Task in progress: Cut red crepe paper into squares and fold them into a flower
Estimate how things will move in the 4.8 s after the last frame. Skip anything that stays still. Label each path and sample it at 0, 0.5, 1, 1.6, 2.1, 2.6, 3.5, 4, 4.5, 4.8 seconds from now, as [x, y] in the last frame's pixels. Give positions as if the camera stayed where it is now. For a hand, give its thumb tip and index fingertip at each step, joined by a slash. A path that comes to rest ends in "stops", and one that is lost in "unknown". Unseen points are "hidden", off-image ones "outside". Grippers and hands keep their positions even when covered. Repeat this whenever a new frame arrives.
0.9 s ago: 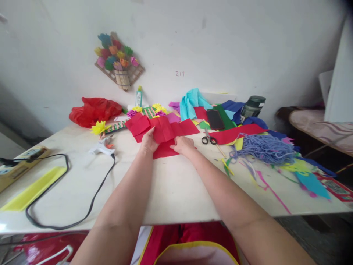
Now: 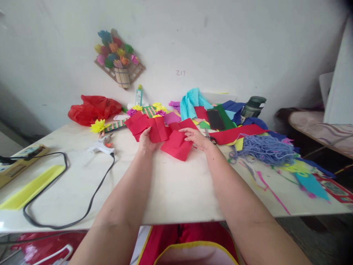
red crepe paper square: [177, 146] [179, 141] [171, 139] [171, 139] [171, 139] [172, 140] [172, 140] [169, 138] stops
left hand: [152, 128]/[153, 122] [156, 129]/[159, 124] [160, 131]/[165, 128] [161, 133]/[167, 130] [162, 133]/[168, 130] [165, 131]/[168, 129] [165, 131]/[168, 130] [163, 129]/[166, 128] stops
right hand: [186, 141]/[180, 132] [184, 135]/[182, 131] [171, 127]/[172, 130] [171, 128]/[173, 130] [172, 128]/[173, 130] [172, 128]/[173, 130] [171, 127]/[174, 130] [172, 128]/[172, 125] stops

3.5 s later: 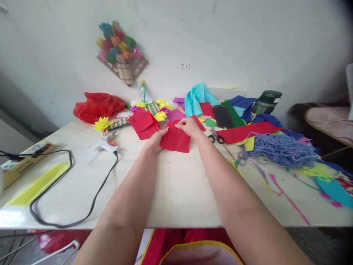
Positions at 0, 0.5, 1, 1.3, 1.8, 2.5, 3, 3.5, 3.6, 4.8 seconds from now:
red crepe paper square: [176, 138] [173, 136] [173, 136] [172, 136] [162, 127] [168, 131] [171, 137] [166, 137] [166, 137] [169, 138]
long red crepe paper strip: [198, 122] [198, 122] [198, 122] [198, 122] [184, 128] [189, 131] [192, 132] [196, 132] stops
left hand: [169, 129]/[172, 128] [167, 127]/[170, 126] [167, 127]/[170, 127] [166, 126]/[170, 127] [151, 119]/[152, 122] [158, 122]/[158, 127] [161, 129]/[160, 134] [162, 127]/[161, 131] [159, 129]/[159, 130] [161, 131]/[158, 132]
right hand: [176, 125]/[178, 128] [176, 126]/[176, 123] [177, 128]/[177, 125] [177, 127]/[177, 124] [185, 127]/[186, 125] [197, 130]/[199, 129] [201, 126]/[202, 121] [169, 136]/[170, 129] [168, 137]/[170, 129] [175, 135]/[177, 128]

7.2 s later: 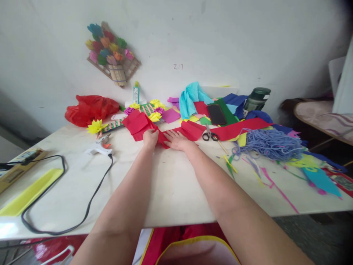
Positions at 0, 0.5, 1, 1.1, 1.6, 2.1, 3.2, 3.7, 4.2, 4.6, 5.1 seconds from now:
red crepe paper square: [161, 138] [165, 137] [166, 137] [166, 137] [171, 138] [169, 140] [169, 139] [171, 138] [171, 138] [172, 137] [174, 138]
left hand: [158, 131]/[157, 130] [159, 128]/[159, 128] [165, 135]/[164, 132] [166, 137]/[165, 134] [170, 139]/[167, 136] [170, 139]/[167, 134] [167, 137]/[166, 138] [170, 137]/[168, 136] [173, 137]/[170, 132] stops
right hand: [163, 141]/[164, 133] [166, 143]/[166, 133] [166, 143]/[168, 131] [166, 142]/[168, 131] [174, 145]/[173, 128] [171, 141]/[166, 133] [171, 142]/[166, 135] [171, 141]/[167, 133] [174, 141]/[168, 133] [174, 145]/[172, 132] [176, 139]/[170, 130]

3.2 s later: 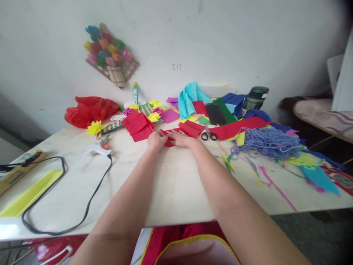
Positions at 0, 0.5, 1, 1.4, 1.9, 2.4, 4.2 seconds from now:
red crepe paper square: [168, 139] [170, 138] [170, 138] [171, 137] [173, 137] [171, 138] [174, 134]
left hand: [166, 137]/[165, 138] [169, 137]/[167, 136] [171, 137]/[169, 132] [172, 139]/[170, 133] [173, 139]/[171, 134] [169, 139]/[166, 130] [172, 133]/[167, 133]
right hand: [170, 142]/[165, 135] [170, 141]/[166, 133] [173, 141]/[167, 134] [173, 145]/[171, 132] [175, 139]/[169, 130] [171, 140]/[166, 136] [178, 131]/[172, 127]

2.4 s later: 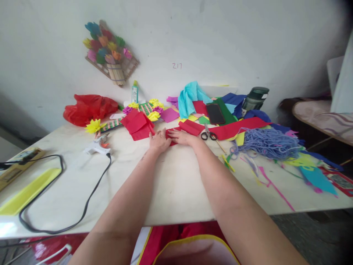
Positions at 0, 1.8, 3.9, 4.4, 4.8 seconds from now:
black-handled scissors: [207, 134] [207, 134] hidden [193, 126] [188, 130]
red crepe paper square: [170, 138] [173, 134] [174, 130] [169, 127] [166, 125]
long red crepe paper strip: [191, 128] [193, 127] [192, 128] [185, 127] [179, 128]
left hand: [169, 138]/[166, 130] [171, 133]/[167, 132] [172, 128]/[174, 124] [167, 126]/[168, 121] [165, 124]/[164, 121]
right hand: [171, 139]/[166, 135] [178, 131]/[172, 126] unknown

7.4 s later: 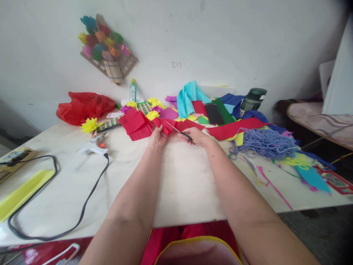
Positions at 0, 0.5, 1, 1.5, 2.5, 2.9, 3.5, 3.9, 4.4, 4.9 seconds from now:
left hand: [162, 126]/[161, 120] [165, 126]/[164, 120] [165, 126]/[165, 121] [165, 126]/[165, 121] [168, 127]/[169, 121] stops

